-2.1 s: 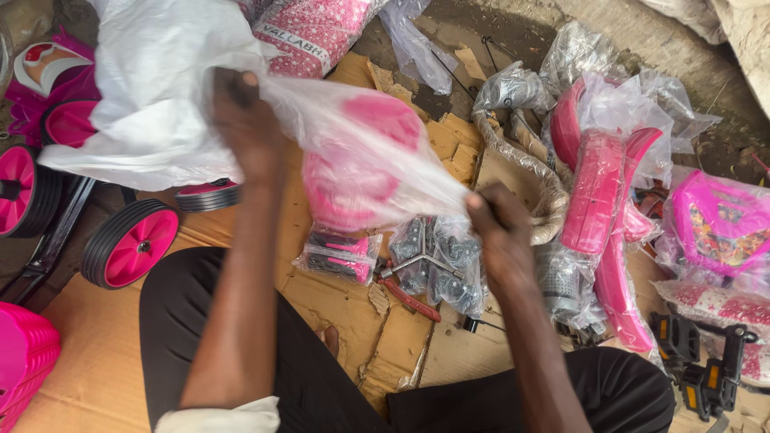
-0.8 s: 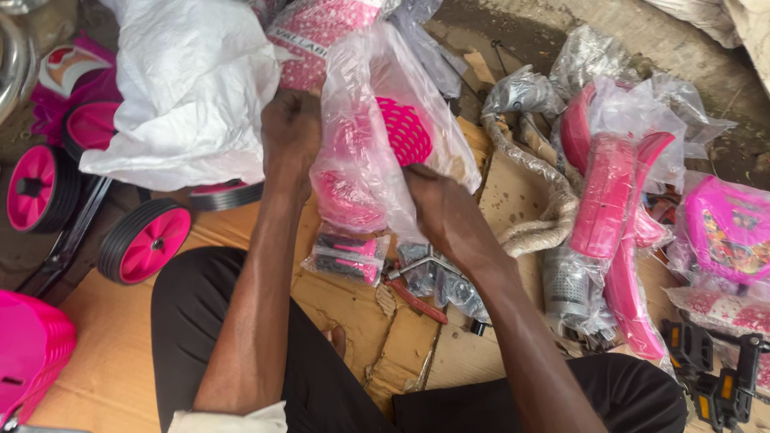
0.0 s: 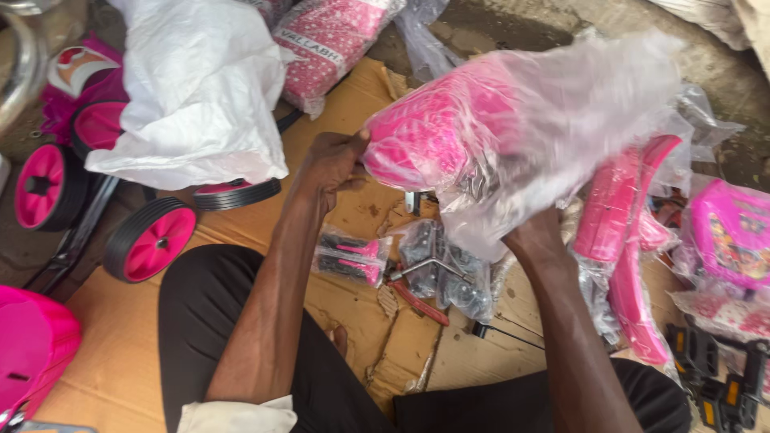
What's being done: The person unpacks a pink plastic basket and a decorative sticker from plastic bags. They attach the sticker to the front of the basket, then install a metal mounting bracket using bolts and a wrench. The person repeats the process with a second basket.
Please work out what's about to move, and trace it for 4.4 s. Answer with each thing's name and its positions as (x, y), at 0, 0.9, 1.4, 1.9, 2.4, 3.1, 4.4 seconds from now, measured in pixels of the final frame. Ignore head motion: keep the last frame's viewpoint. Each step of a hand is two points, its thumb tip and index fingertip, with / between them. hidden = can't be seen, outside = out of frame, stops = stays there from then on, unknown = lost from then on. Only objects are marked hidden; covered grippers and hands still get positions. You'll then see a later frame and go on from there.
pink perforated plastic basket: (445, 126) (556, 184) (551, 167) (560, 174) stops
clear plastic bag: (529, 132) (374, 148) (474, 216) (438, 217) (480, 188) (328, 114) hidden
large white plastic bag: (195, 96) (195, 96) (195, 96) (195, 96) (195, 96) (199, 10) (189, 62)
left hand: (362, 134)/(365, 156) (267, 89)/(279, 74) (430, 212)/(404, 157) (448, 208)/(469, 174) (164, 147)/(149, 119) (277, 122)/(243, 61) (215, 86)/(146, 45)
right hand: (491, 175)/(487, 175) (572, 239)/(582, 231) (521, 203)/(539, 184) (446, 233)/(454, 193) (501, 196)/(502, 181) (294, 107)/(285, 96) (460, 202)/(475, 172)

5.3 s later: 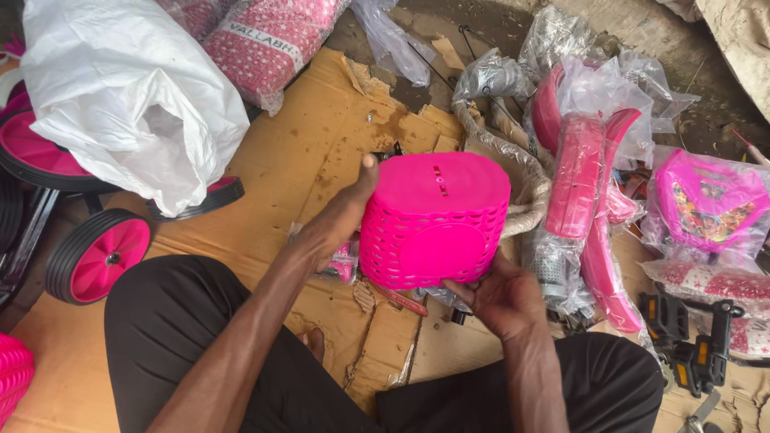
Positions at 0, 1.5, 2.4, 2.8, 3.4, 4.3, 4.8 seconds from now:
pink perforated plastic basket: (433, 219) (301, 168) (327, 152) (319, 150) (322, 151) (326, 147) (353, 134)
round pink and white star sticker: hidden (389, 264) (388, 163) (390, 166) (391, 174) (382, 163) (391, 152)
left hand: (355, 150)/(391, 177) (342, 141)/(331, 150) (351, 172)/(363, 137) (384, 177)/(370, 160) (387, 185)/(369, 163) (375, 165)/(363, 145) (370, 165)/(366, 140)
right hand: (499, 246)/(476, 227) (391, 297)/(388, 228) (375, 205)/(389, 133) (383, 211)/(383, 135) (380, 212)/(388, 144) (374, 204)/(392, 132) (400, 165)/(419, 140)

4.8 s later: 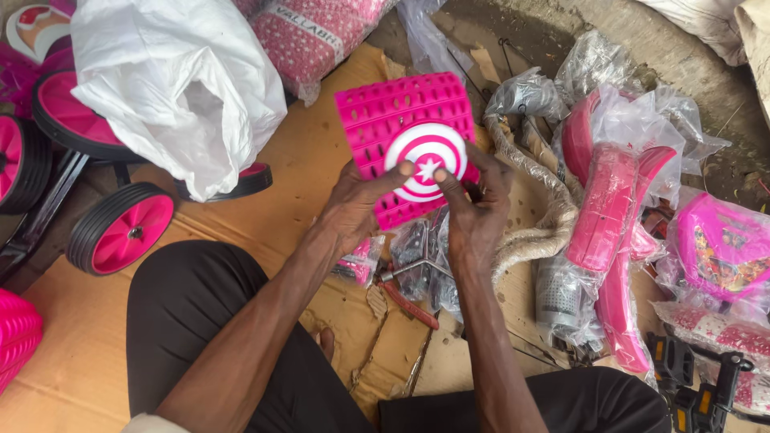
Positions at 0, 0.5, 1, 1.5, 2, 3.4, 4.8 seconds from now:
pink perforated plastic basket: (407, 144) (402, 127) (402, 129) (421, 148) (423, 148) (368, 145) (352, 143)
round pink and white star sticker: (426, 162) (416, 163) (415, 164) (424, 180) (419, 172) hidden hidden
left hand: (405, 174)/(401, 147) (398, 166)/(395, 143) (404, 174)/(400, 145) (411, 182)/(410, 148) (410, 165)/(395, 132) (334, 128)/(329, 116) (427, 179)/(426, 177)
right hand: (434, 176)/(455, 153) (443, 178)/(460, 162) (447, 176)/(456, 168) (457, 197)/(499, 110) (452, 186)/(486, 134) (451, 177)/(449, 171) (447, 180)/(445, 177)

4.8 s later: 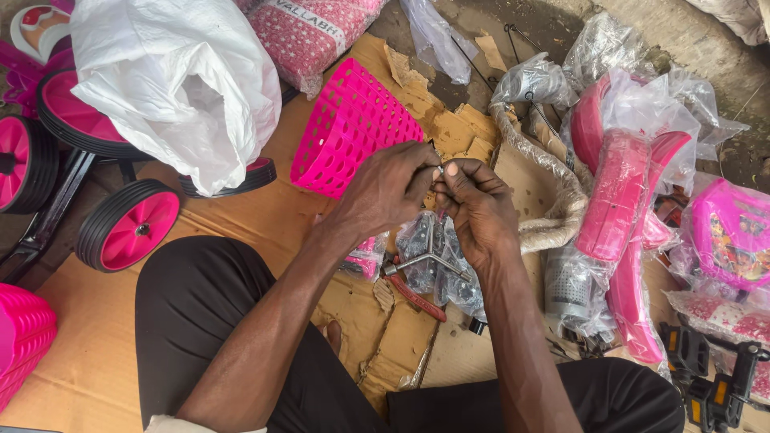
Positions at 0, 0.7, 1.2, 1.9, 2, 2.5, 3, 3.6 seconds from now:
small flat metal plate: hidden hidden hidden hidden hidden hidden (439, 168) (414, 195)
small metal bolt: (438, 172) (438, 164) (429, 168) (429, 165) (429, 171) (372, 107) (391, 123) (412, 148)
left hand: (430, 170)/(428, 167) (433, 172)/(429, 168) (421, 158)/(415, 175) (426, 163)/(414, 178) (423, 159)/(413, 178) (367, 107)/(367, 112) (383, 124)/(391, 131) (403, 146)/(408, 161)
right hand: (451, 170)/(448, 167) (452, 163)/(443, 173) (440, 170)/(438, 163) (433, 172)/(424, 163) (426, 182)/(420, 164) (413, 197)/(422, 196) (437, 188)/(435, 185) (424, 181)/(425, 165)

